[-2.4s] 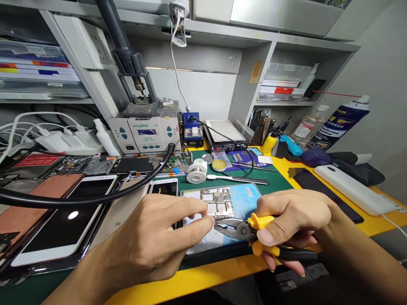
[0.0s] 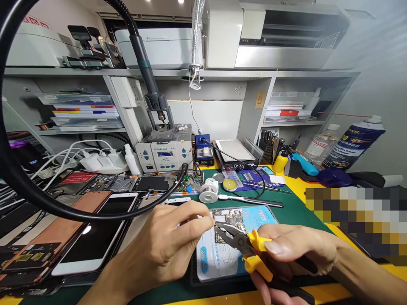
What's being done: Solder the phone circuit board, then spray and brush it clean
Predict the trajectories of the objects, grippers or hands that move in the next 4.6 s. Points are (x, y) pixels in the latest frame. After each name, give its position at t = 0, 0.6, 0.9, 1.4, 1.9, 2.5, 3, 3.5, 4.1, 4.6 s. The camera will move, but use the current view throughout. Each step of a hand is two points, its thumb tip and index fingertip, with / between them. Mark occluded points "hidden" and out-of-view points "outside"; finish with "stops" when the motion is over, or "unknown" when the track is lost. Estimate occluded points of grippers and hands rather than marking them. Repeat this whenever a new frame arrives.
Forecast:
yellow and black pliers: (253, 251) (255, 257) (253, 252) (252, 257) (255, 249) (258, 257) (257, 259) (258, 258) (258, 258) (246, 246)
tiny metal shield piece: (214, 224) (217, 230) (215, 228) (217, 229) (209, 214) (217, 223) (217, 224) (217, 223) (217, 223) (214, 213)
left hand: (199, 227)/(216, 226) (203, 231)/(220, 236) (202, 230)/(218, 236) (200, 231)/(217, 229) (199, 220)/(212, 221) (203, 225)/(216, 226) (203, 226)/(216, 228) (203, 226)/(216, 227) (203, 226)/(217, 227) (204, 221)/(216, 222)
right hand: (265, 238)/(269, 303) (255, 267)/(236, 287) (248, 267)/(251, 300) (242, 304)/(267, 280) (252, 246)/outside (257, 268)/(282, 304) (257, 265)/outside (256, 264)/outside (256, 262)/outside (240, 247)/(254, 294)

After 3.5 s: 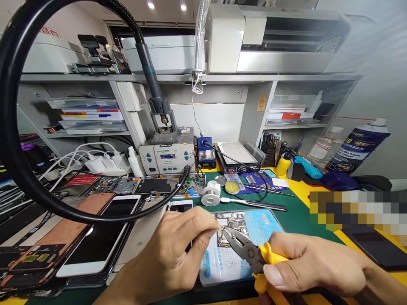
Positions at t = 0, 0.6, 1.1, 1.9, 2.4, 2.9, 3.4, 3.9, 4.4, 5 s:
yellow and black pliers: (261, 263) (262, 263) (249, 250) (270, 273) (270, 274) (268, 272) (262, 266) (260, 260) (256, 251) (274, 285)
tiny metal shield piece: (220, 227) (220, 226) (217, 217) (222, 243) (226, 248) (225, 247) (221, 242) (220, 234) (221, 218) (228, 254)
left hand: (206, 230)/(219, 231) (207, 229)/(220, 231) (207, 225)/(220, 225) (207, 239)/(228, 243) (207, 248)/(229, 256) (211, 245)/(228, 250) (211, 239)/(224, 241) (211, 235)/(222, 239) (212, 222)/(223, 226) (219, 249)/(235, 261)
right hand: (260, 270)/outside (260, 268)/outside (244, 252)/(258, 301) (271, 280)/outside (276, 283)/outside (269, 275)/outside (255, 267)/outside (256, 254)/outside (257, 247)/outside (280, 282)/outside

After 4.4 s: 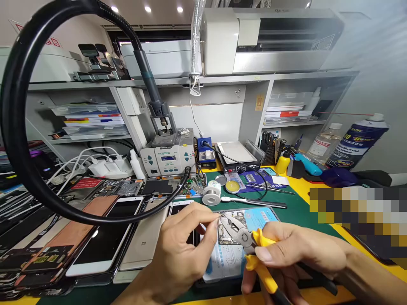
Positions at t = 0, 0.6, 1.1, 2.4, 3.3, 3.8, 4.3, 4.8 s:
yellow and black pliers: (255, 247) (273, 279) (270, 276) (263, 261) (253, 236) (262, 246) (266, 251) (267, 241)
tiny metal shield piece: (220, 216) (228, 250) (226, 250) (222, 239) (221, 204) (222, 219) (223, 225) (219, 224)
left hand: (212, 220)/(222, 224) (218, 246)/(234, 257) (217, 247)/(232, 258) (214, 238)/(227, 244) (216, 222)/(228, 208) (219, 225)/(225, 224) (221, 230)/(223, 235) (218, 224)/(219, 229)
right hand: (255, 242)/(259, 298) (277, 275)/outside (269, 268)/outside (256, 255)/outside (249, 233)/(246, 284) (263, 235)/(257, 300) (269, 240)/(263, 304) (267, 241)/(258, 284)

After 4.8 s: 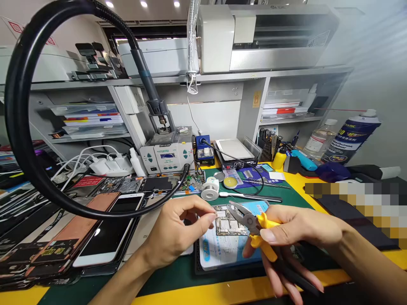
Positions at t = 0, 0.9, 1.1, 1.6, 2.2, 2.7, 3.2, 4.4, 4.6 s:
yellow and black pliers: (259, 230) (275, 260) (279, 265) (294, 269) (294, 264) (288, 262) (299, 281) (302, 280) (307, 271)
tiny metal shield piece: (216, 216) (236, 228) (238, 231) (250, 231) (252, 232) (254, 231) (261, 246) (265, 245) (267, 239)
left hand: (215, 216)/(216, 220) (241, 235)/(234, 238) (245, 240)/(237, 242) (253, 235)/(248, 243) (247, 231)/(249, 239) (258, 237)/(254, 239) (273, 252)/(258, 251) (274, 253)/(261, 252) (277, 244)/(264, 246)
right hand: (259, 229)/(251, 268) (267, 272)/(295, 299) (270, 279)/outside (287, 286)/outside (286, 277)/outside (281, 269)/(280, 293) (298, 299)/outside (298, 295)/outside (302, 280)/outside

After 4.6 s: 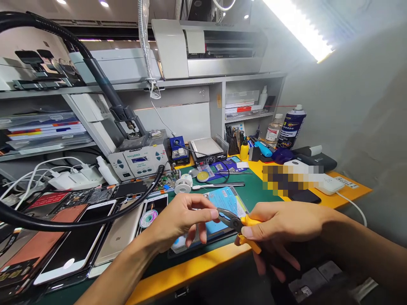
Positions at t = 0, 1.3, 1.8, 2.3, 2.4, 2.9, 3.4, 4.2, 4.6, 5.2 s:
yellow and black pliers: (244, 229) (238, 232) (235, 235) (235, 236) (236, 236) (237, 241) (234, 241) (236, 240) (236, 245) (236, 249)
tiny metal shield piece: (218, 213) (210, 212) (208, 214) (208, 209) (208, 210) (206, 215) (203, 217) (202, 218) (203, 221) (207, 225)
left hand: (223, 213)/(218, 219) (213, 216)/(212, 221) (212, 218)/(209, 223) (210, 207)/(207, 213) (209, 206)/(207, 214) (207, 212)/(211, 224) (204, 211)/(206, 234) (202, 213)/(216, 224) (203, 216)/(209, 234) (206, 220)/(209, 236)
right hand: (237, 234)/(262, 263) (233, 245)/(266, 275) (227, 249)/(253, 269) (230, 240)/(257, 287) (231, 238)/(257, 289) (230, 246)/(263, 288) (219, 253)/(275, 287) (226, 241)/(229, 278) (229, 242)/(236, 288) (229, 249)/(236, 285)

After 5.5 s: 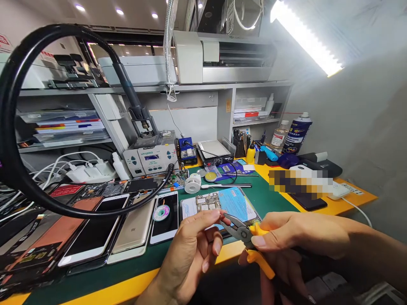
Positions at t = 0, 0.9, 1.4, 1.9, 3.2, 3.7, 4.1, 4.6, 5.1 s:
yellow and black pliers: (253, 241) (252, 247) (254, 247) (252, 247) hidden outside outside outside outside
tiny metal shield piece: (222, 214) (221, 220) (221, 222) (215, 222) (197, 279) (199, 282) (201, 301) outside outside
left hand: (221, 208)/(228, 216) (222, 213)/(224, 234) (223, 215)/(221, 244) (217, 213)/(224, 239) (198, 278)/(208, 279) (197, 285)/(207, 285) outside outside outside
right hand: (247, 235)/(256, 271) (243, 252)/(276, 279) (246, 248)/(250, 273) (243, 245)/(246, 280) unknown

